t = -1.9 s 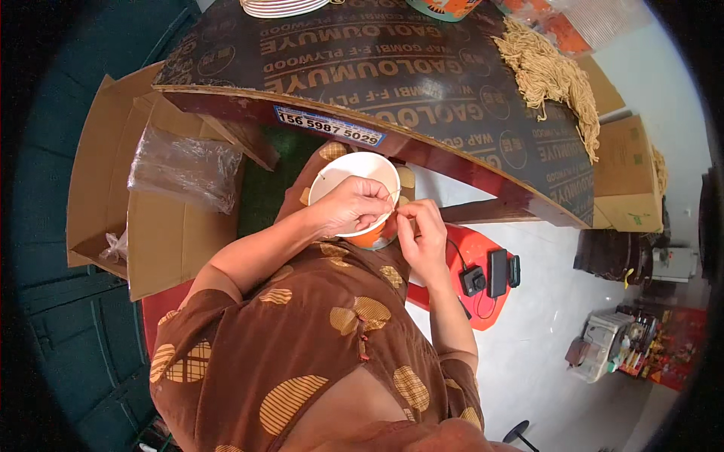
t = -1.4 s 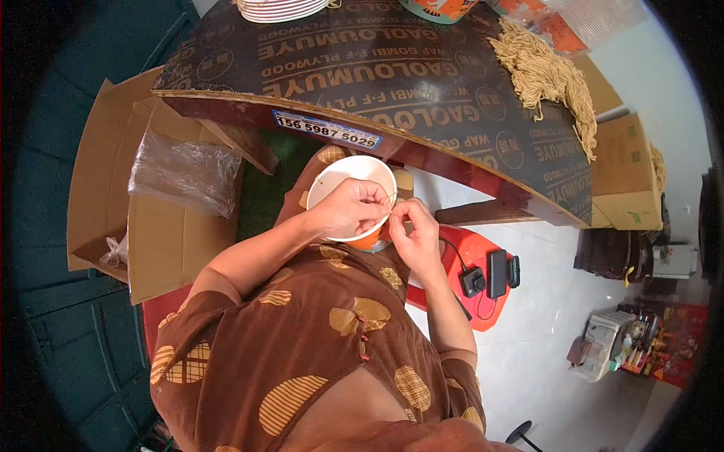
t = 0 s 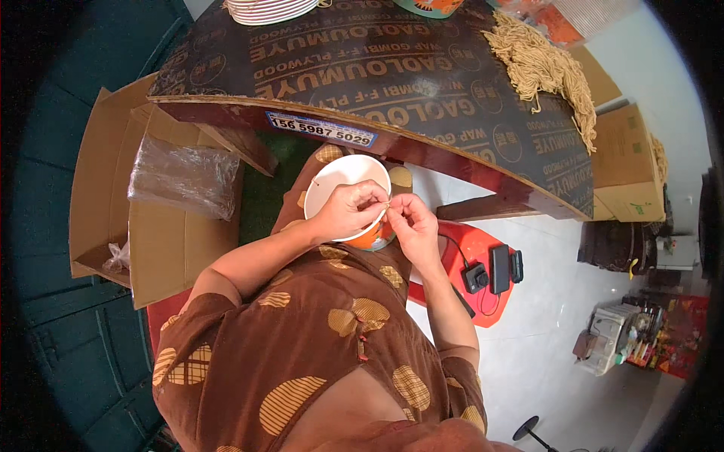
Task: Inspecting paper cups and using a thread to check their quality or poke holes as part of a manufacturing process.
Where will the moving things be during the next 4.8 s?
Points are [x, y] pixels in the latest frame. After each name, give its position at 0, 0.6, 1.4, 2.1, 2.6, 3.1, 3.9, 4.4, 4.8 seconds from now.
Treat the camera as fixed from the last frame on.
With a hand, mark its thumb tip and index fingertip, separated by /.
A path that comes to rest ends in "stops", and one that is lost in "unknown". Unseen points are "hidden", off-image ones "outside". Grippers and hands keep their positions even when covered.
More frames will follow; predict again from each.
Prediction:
piece of tan string: [387, 205] [387, 209] [390, 221] [392, 220] [387, 219] [384, 213] [390, 222] [391, 221] [395, 213]
left hand: [383, 210]/[385, 205] [381, 208]/[385, 205] [378, 219]/[374, 219] [386, 218]/[383, 221] [375, 221]/[373, 218] [376, 221]/[376, 215] [380, 234]/[380, 231] stops
right hand: [391, 209]/[389, 205] [390, 210]/[389, 209] [401, 227]/[407, 225] [400, 223]/[401, 225] [397, 224]/[404, 226] [388, 223]/[393, 218] [401, 220]/[397, 210] [404, 215]/[404, 207] [406, 203]/[411, 199]

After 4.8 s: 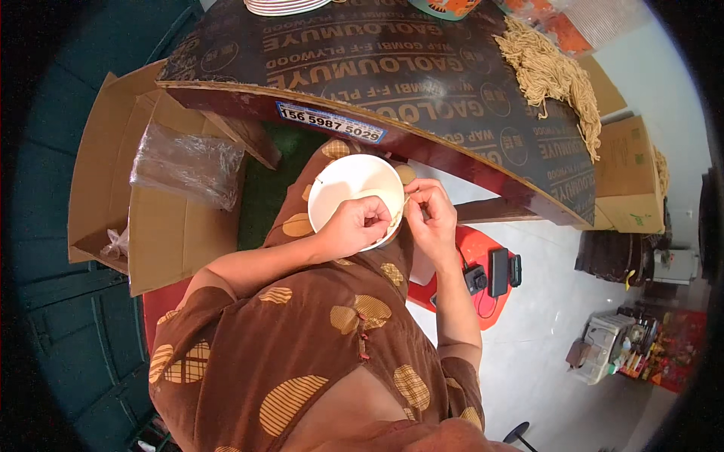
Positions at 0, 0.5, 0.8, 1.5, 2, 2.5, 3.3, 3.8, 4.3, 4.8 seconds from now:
piece of tan string: [399, 210] [390, 214] [385, 210] [370, 195] [361, 200] stops
right hand: [411, 201]/[415, 197] [397, 204]/[397, 197] [393, 204]/[384, 193] [402, 230]/[406, 218] [392, 229]/[395, 225] [391, 223]/[393, 220] [394, 226]/[396, 222] [396, 220]/[395, 223] [395, 228]/[394, 228] [394, 221]/[392, 225]

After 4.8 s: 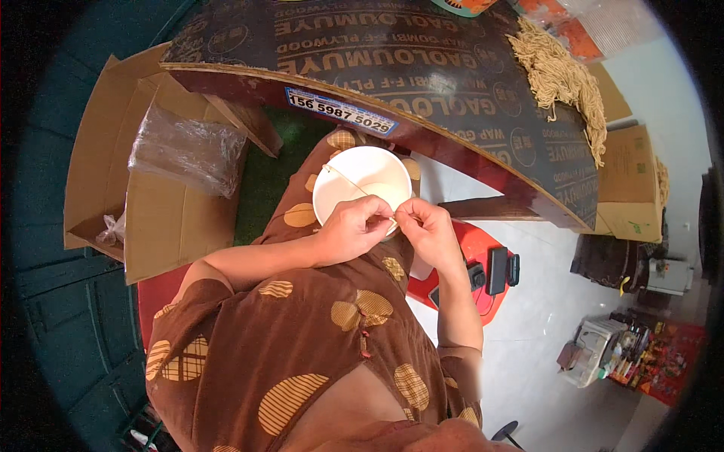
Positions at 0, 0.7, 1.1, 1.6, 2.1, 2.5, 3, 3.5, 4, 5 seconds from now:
orange printed paper cup: [362, 192] [360, 191] [359, 192] [361, 197] [350, 199] [355, 195] [344, 216] [304, 209] [108, 64] hidden
piece of tan string: [361, 190] [373, 195] [388, 189] [387, 192] [365, 190] [374, 195] [368, 223] [369, 193] [117, 41] hidden
left hand: [386, 222]/[386, 217] [388, 221]/[384, 220] [385, 227]/[383, 226] [384, 233]/[381, 233] [379, 230]/[377, 231] [381, 233]/[367, 232] [352, 166]/[365, 134] [267, 172]/[264, 165] unknown
right hand: [398, 215]/[396, 219] [418, 220]/[420, 212] [424, 208]/[424, 208] [424, 205]/[425, 214] [404, 211]/[403, 223] [408, 200]/[406, 210] [401, 219]/[397, 229] [400, 197]/[393, 197] [400, 184]/[393, 187] [425, 182]/[417, 187]

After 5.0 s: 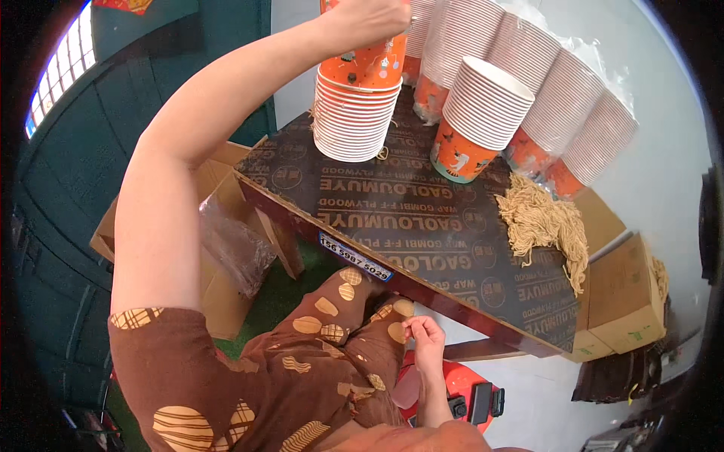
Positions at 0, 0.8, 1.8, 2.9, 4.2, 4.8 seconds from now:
orange printed paper cup: [364, 40] [362, 35] [321, 8] [367, 32] [378, 51] [378, 51]
left hand: [396, 12]/[392, 5] [391, 2]/outside outside outside/[367, 1] [482, 76]/[485, 78] [475, 66]/[473, 63]
right hand: [413, 321]/[407, 324] [409, 320]/[401, 324] [406, 321]/[399, 325] [403, 326]/[396, 329] [402, 334]/[395, 340] [403, 334]/[396, 338]

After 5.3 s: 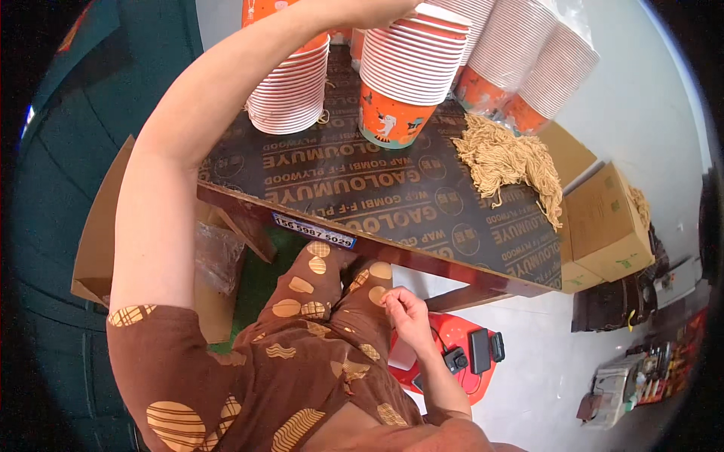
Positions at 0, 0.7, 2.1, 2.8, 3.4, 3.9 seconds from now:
stack of orange paper cups: [409, 76] [409, 74] [410, 94] [400, 86] [403, 86] [410, 85]
left hand: [395, 8]/[391, 7] [420, 4]/outside [409, 145]/[405, 139] [399, 118]/[403, 111] [414, 112]/[406, 111] [427, 123]/[431, 117]
right hand: [388, 296]/[382, 303] [384, 301]/[377, 306] [395, 295]/[390, 298] [404, 281]/[400, 283] [419, 266]/[414, 267] [418, 275]/[411, 278]

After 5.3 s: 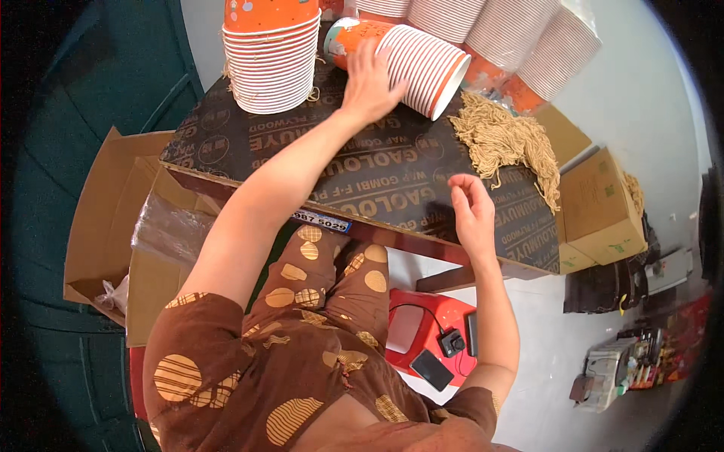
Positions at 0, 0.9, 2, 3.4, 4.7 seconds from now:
orange printed paper cup: [450, 87] [465, 93] [438, 152] [429, 152] [429, 152]
left hand: [406, 81]/[386, 44] [427, 104]/[421, 63] [376, 84]/[390, 77] [431, 74]/[463, 61] [361, 116]/[376, 80]
right hand: [455, 188]/[454, 181] [451, 113]/[456, 123] [467, 198]/[462, 184] [462, 206]/[467, 191] [441, 210]/[461, 179]

